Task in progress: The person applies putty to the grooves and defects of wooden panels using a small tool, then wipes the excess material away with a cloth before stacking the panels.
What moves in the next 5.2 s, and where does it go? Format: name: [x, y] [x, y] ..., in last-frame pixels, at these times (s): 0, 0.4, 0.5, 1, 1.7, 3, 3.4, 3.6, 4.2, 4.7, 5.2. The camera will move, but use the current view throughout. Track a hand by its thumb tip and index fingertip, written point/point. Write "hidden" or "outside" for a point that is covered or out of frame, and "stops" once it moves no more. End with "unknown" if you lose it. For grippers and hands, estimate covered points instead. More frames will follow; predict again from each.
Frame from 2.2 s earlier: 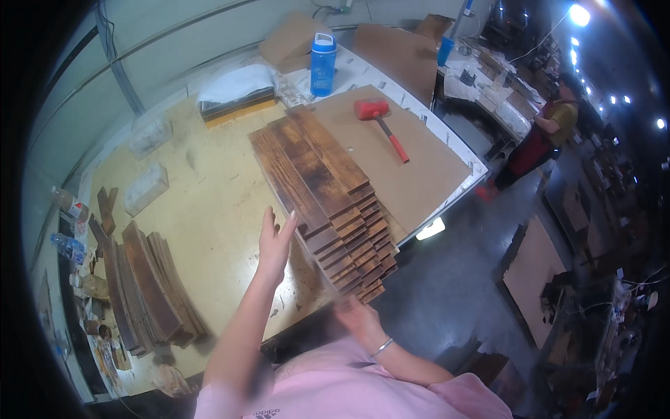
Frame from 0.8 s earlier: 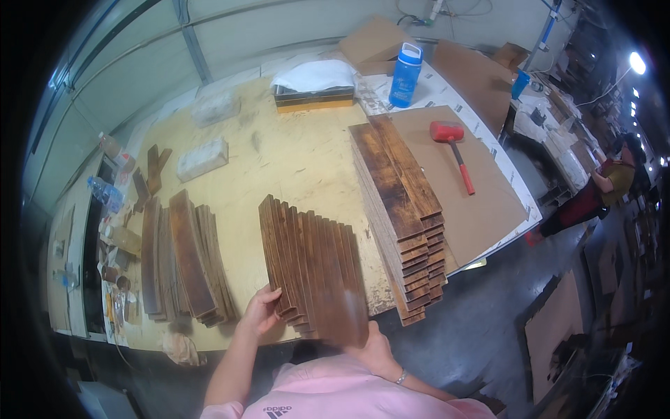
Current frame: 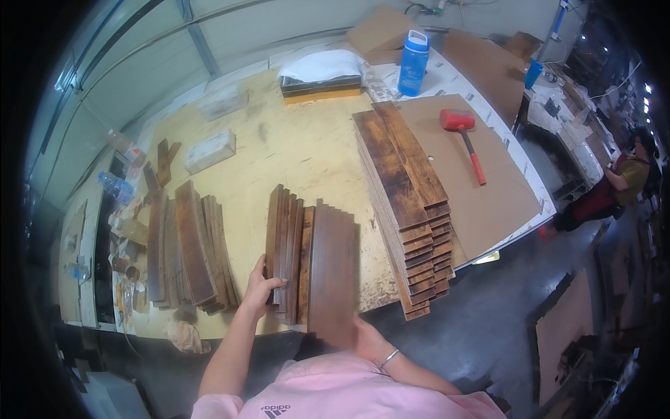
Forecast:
stack of brown wooden panels: [312, 264] [335, 282] [339, 282] [327, 285] [279, 248] [244, 238] stops
stack of brown wooden panels: [390, 194] [390, 194] [390, 194] [390, 194] [390, 194] [390, 194] [390, 199] [383, 199] [379, 226] [356, 237] [346, 260]
left hand: [284, 282]/[269, 255] [310, 300]/[301, 281] [316, 300]/[301, 280] [315, 303]/[300, 284] [274, 269]/[281, 264] [342, 321]/[343, 313] [388, 220]/[359, 205] [400, 211]/[377, 195] [387, 246]/[365, 223] [336, 257]/[336, 240] [320, 287]/[314, 273]
right hand: [352, 312]/[333, 316] [370, 321]/[353, 323] [371, 323]/[356, 322] [351, 329]/[341, 317] [271, 287]/[278, 277] [408, 320]/[429, 303] [399, 313]/[404, 308] [405, 301]/[394, 305] [393, 323]/[379, 319] [384, 331]/[392, 313] [401, 304]/[390, 303]

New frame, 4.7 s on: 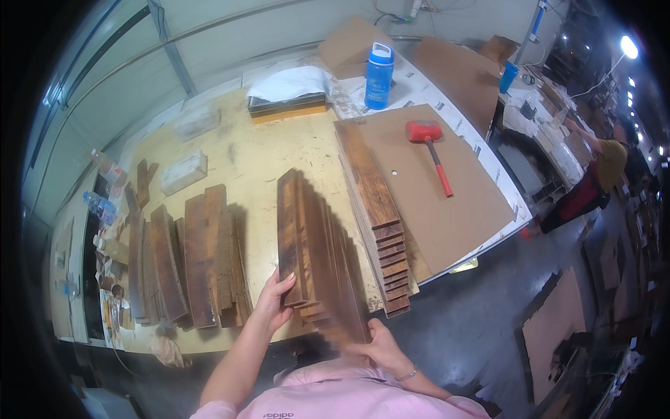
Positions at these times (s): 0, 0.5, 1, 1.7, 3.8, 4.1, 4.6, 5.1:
stack of brown wooden panels: [314, 257] [306, 279] [316, 286] [329, 293] [257, 259] [260, 254] stops
left hand: [295, 276]/[297, 260] [283, 304]/[280, 291] [288, 308]/[278, 284] [318, 320]/[294, 302] [268, 331]/[279, 329] [342, 333]/[346, 326] [376, 304]/[374, 290] [341, 221]/[325, 215]
right hand: [347, 346]/[358, 328] [365, 319]/[357, 318] [361, 319]/[344, 322] [368, 327]/[345, 329] [333, 262]/[335, 248] [428, 243]/[426, 238] [405, 240]/[393, 246] [398, 236]/[385, 240]

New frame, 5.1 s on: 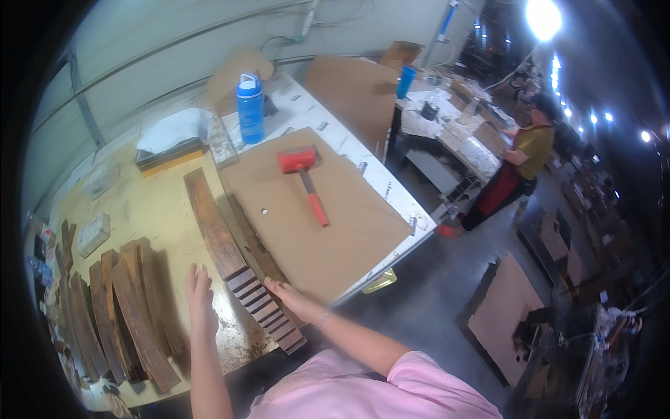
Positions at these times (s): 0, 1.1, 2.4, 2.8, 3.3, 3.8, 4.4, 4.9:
stack of brown wooden panels: [232, 257] [237, 272] [240, 287] [248, 295] [249, 289] [246, 287] [251, 329] [245, 325]
left hand: [203, 273]/[198, 266] [223, 309]/[247, 309] [211, 322]/[216, 315] [213, 342]/[215, 332] [197, 328]/[206, 325] [206, 329]/[208, 325] [237, 345]/[216, 332] [237, 343]/[220, 331]
right hand: [267, 279]/[264, 282] [265, 319]/[267, 302] [280, 343]/[277, 350] [282, 335]/[274, 338] [285, 337]/[268, 341] [278, 338]/[259, 344] [286, 354]/[265, 361] [271, 352]/[264, 347]

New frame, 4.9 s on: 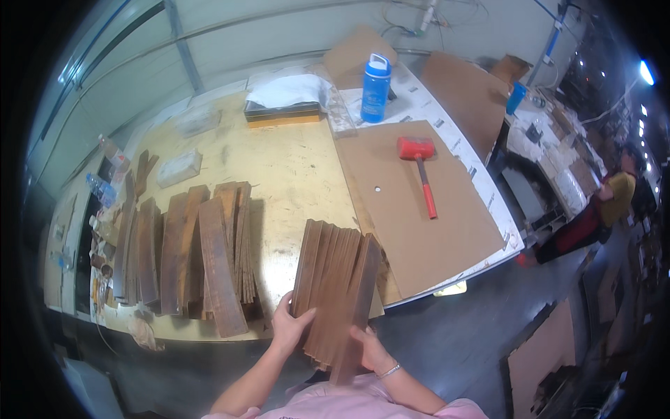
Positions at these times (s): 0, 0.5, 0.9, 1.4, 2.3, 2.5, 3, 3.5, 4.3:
stack of brown wooden panels: [335, 293] [301, 257] [288, 255] [283, 223] [280, 217] stops
stack of brown wooden panels: [126, 249] [126, 249] [126, 249] [126, 249] [126, 249] [126, 249] [126, 249] [126, 249] [142, 254]
left hand: [313, 309]/[298, 293] [294, 272]/[290, 265] [274, 260]/[296, 256] [264, 228]/[289, 224] [199, 358]/[194, 351] [160, 341]/[158, 334] [169, 314]/[171, 308] [122, 321]/[124, 316] [147, 253]/[167, 254]
right hand: [350, 325]/[339, 320] [300, 276]/[301, 275] [315, 247]/[302, 254] [306, 213]/[292, 225] [319, 345]/[311, 342] [306, 359]/[300, 344] [260, 361]/[260, 346] [180, 359]/[177, 342] [157, 257]/[155, 260]

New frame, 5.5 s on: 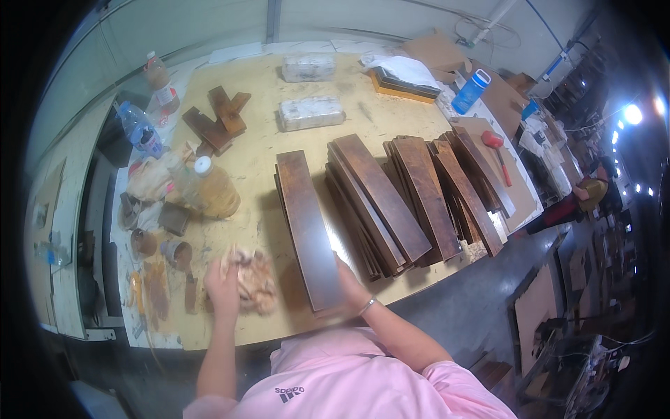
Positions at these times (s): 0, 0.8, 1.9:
stack of brown wooden panels: [308, 230] [310, 237] [319, 267]
stained crumpled cloth: [252, 280] [237, 241] [237, 241]
left hand: [236, 269]/[231, 258] [286, 220]/[283, 214] [297, 300]/[299, 287]
right hand: [331, 251]/[315, 248] [328, 283]/[332, 241] [346, 300]/[338, 277]

